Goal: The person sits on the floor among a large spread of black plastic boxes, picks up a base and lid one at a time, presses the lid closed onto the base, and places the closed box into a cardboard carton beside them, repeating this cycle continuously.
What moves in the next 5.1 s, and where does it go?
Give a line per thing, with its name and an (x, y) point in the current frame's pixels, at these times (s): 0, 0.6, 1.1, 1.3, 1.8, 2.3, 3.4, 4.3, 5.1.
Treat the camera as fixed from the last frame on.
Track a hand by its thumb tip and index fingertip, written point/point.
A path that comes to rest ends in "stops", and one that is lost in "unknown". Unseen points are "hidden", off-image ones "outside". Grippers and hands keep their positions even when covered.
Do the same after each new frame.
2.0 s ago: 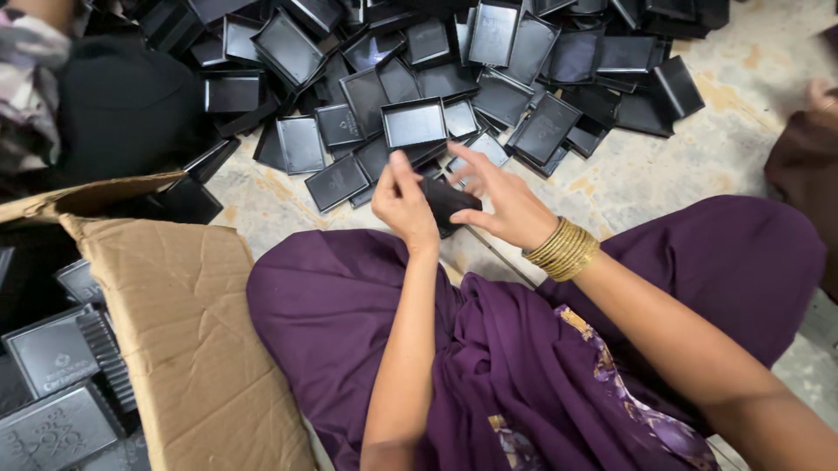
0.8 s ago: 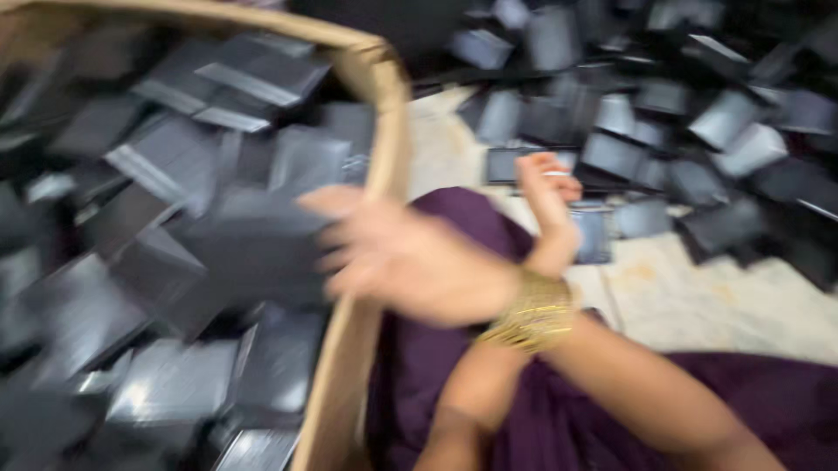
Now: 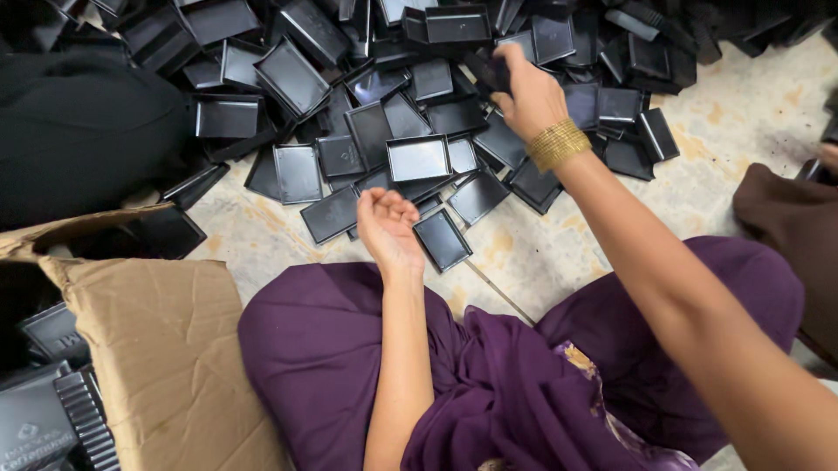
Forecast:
black plastic box base: (491, 71) (393, 189) (376, 199) (402, 200) (461, 211) (458, 214) (450, 192) hidden hidden
black plastic box lid: (443, 239) (435, 236) (493, 232) (494, 231) (475, 210) (469, 212) (451, 190) hidden hidden
left hand: (362, 191)/(381, 187) (380, 172)/(367, 151) (338, 190)/(350, 161) (365, 185)/(381, 156) (437, 193)/(451, 168) (438, 198)/(453, 170) (360, 187)/(387, 171) (317, 202)/(334, 189) (334, 190)/(370, 169)
right hand: (490, 100)/(495, 54) (433, 271)/(445, 241) (496, 235)/(519, 207) (490, 256)/(513, 216) (462, 227)/(482, 195) (458, 240)/(475, 181) (464, 221)/(465, 197) (385, 290)/(372, 294) (419, 210)/(403, 187)

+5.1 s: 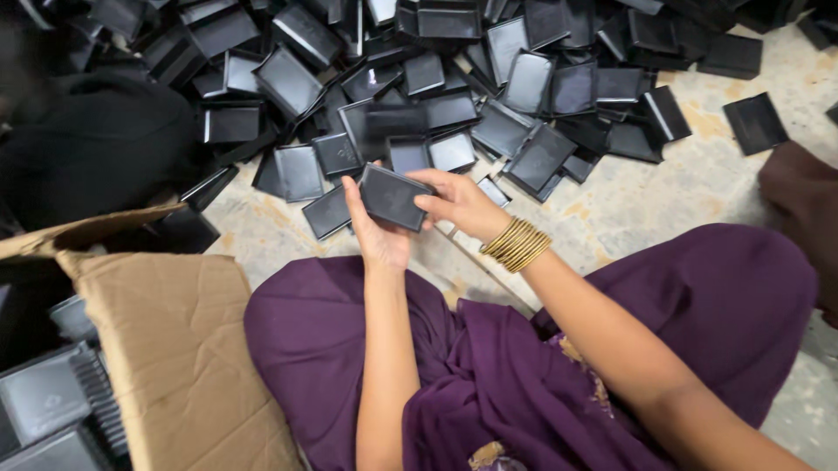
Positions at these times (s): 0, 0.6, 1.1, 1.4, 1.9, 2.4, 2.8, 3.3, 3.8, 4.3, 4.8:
black plastic box lid: (395, 198) (407, 192) (424, 173) (410, 189) (403, 186) (409, 213) (411, 208) outside hidden hidden hidden
black plastic box base: hidden (399, 210) (391, 193) (397, 195) (400, 194) (408, 219) (411, 214) outside hidden hidden hidden
black plastic box base: hidden hidden hidden hidden hidden hidden hidden hidden hidden (435, 160) (451, 194)
black plastic box lid: hidden (417, 110) (417, 110) (417, 110) (417, 110) (417, 110) (417, 110) (417, 110) (417, 110) (417, 110) (429, 158)
left hand: (335, 185)/(370, 162) (369, 186)/(390, 158) (353, 185)/(371, 152) (362, 184)/(378, 152) (351, 187)/(376, 156) (352, 186)/(371, 203) (333, 186)/(377, 191) (315, 201)/(345, 172) (327, 200)/(355, 184) (352, 193)/(367, 188) (362, 179)/(378, 168)
right hand: (417, 200)/(402, 178) (437, 185)/(437, 174) (421, 211)/(432, 172) (409, 224)/(411, 161) (416, 232)/(403, 172) (419, 227)/(424, 199) (423, 216)/(429, 188) outside (438, 191)/(421, 167) (460, 145)/(442, 115) (467, 167)/(455, 162)

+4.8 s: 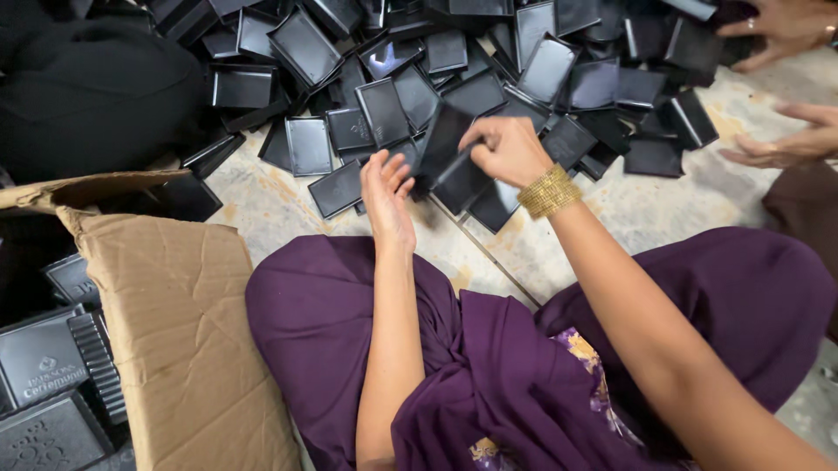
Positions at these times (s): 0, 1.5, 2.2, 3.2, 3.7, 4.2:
black plastic box base: (461, 181) (436, 172) (424, 212) hidden hidden hidden
black plastic box lid: (443, 141) (448, 168) (425, 209) hidden hidden hidden
black plastic box base: hidden hidden hidden hidden (437, 1) (425, 165)
left hand: (371, 159)/(387, 149) (406, 165)/(424, 135) (358, 171)/(392, 197) (361, 184)/(385, 170) (373, 176)/(389, 174) (422, 151)/(391, 129)
right hand: (480, 153)/(468, 148) (439, 218)/(458, 151) (438, 228)/(446, 207) (269, 410)/(235, 398) (444, 37)/outside (440, 186)/(423, 139)

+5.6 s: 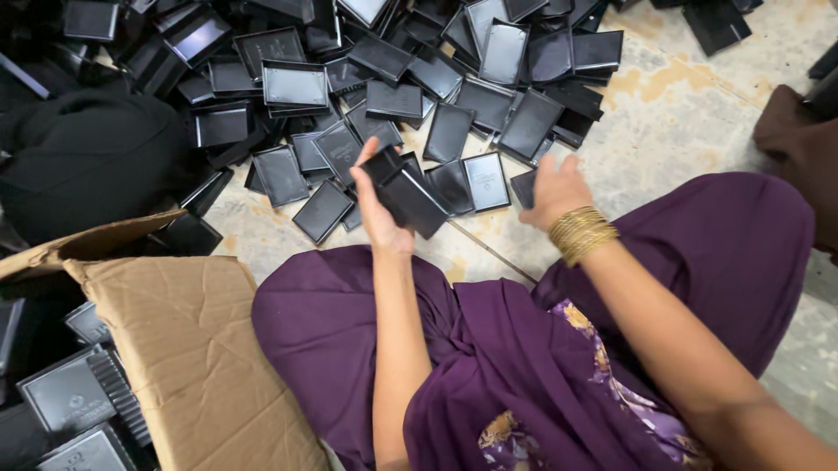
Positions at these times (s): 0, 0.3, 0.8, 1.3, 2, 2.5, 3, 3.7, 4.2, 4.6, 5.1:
black plastic box base: (406, 194) (415, 182) (415, 191) (432, 193) (437, 185) (415, 207) hidden hidden hidden hidden hidden
black plastic box lid: (526, 188) (453, 202) (474, 162) (448, 183) (440, 181) (416, 202) hidden hidden hidden hidden hidden
black plastic box base: hidden hidden hidden hidden hidden hidden hidden (462, 209) (509, 252) (465, 205) (409, 197)
black plastic box lid: hidden hidden hidden hidden hidden hidden hidden hidden (482, 102) (462, 130) (423, 163)
left hand: (355, 169)/(374, 141) (384, 165)/(396, 143) (383, 168)/(408, 153) (405, 169)/(430, 148) (390, 174)/(413, 159) (321, 203)/(367, 187) (306, 212)/(327, 194) (375, 178)/(399, 153) (508, 276)/(509, 225) (467, 209)/(461, 174) (370, 191)/(380, 166)
right hand: (515, 211)/(537, 161) (468, 234)/(462, 177) (472, 187)/(491, 138) (448, 211)/(456, 154) (445, 214)/(450, 170) (421, 226)/(423, 195) (360, 261)/(335, 252) (454, 131)/(460, 102) (509, 91)/(509, 82) (479, 157)/(474, 133) (437, 196)/(434, 152)

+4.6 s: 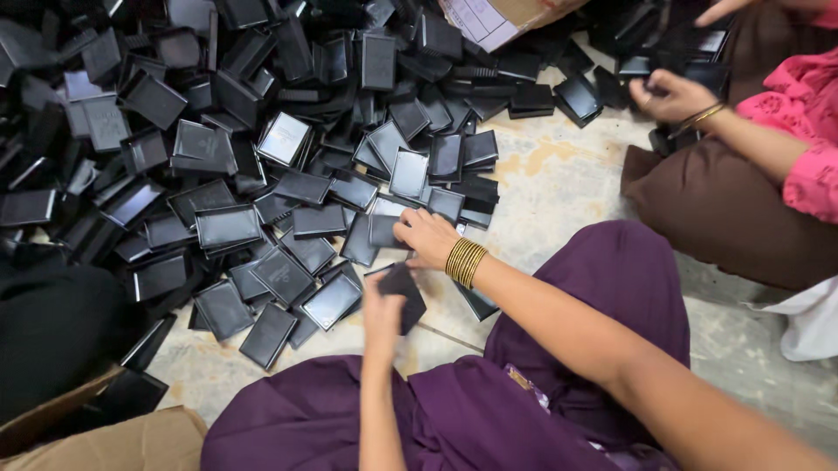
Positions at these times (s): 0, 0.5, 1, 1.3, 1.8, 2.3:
black plastic box base: (403, 297) (352, 301) (350, 306) stops
black plastic box lid: (389, 230) (354, 269) (354, 297) (349, 302) stops
left hand: (405, 300)/(395, 269) (313, 303)/(320, 278) (298, 305)/(303, 279) (292, 306)/(290, 284) (292, 305)/(284, 286) (290, 308)/(282, 284)
right hand: (410, 249)/(399, 231) (373, 296)/(363, 257) (364, 325)/(353, 277) (362, 331)/(349, 281) (358, 328)/(346, 276) (359, 336)/(346, 281)

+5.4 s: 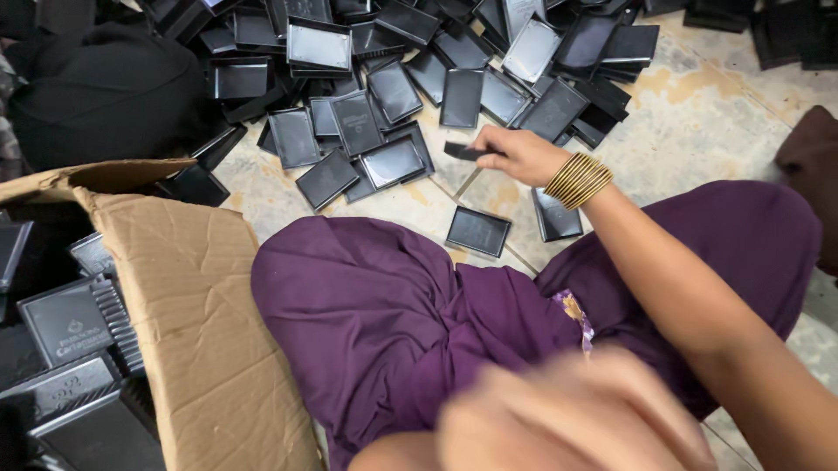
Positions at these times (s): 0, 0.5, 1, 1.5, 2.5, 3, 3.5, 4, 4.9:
black plastic box base: (466, 152) (492, 161) (464, 185) (426, 177) (418, 207) outside hidden hidden hidden
black plastic box lid: (478, 232) (478, 232) (459, 205) (436, 172) (422, 202) outside hidden hidden hidden
black plastic box half: (558, 215) (558, 215) (558, 215) (558, 215) (558, 215) (558, 215) (558, 215) (467, 195) (442, 195)
right hand: (480, 168)/(481, 156) (499, 198)/(500, 143) (466, 220)/(481, 191) (441, 207)/(438, 139) (438, 219)/(438, 192) outside/(140, 462) (447, 218)/(443, 210) (466, 212)/(474, 158) unknown

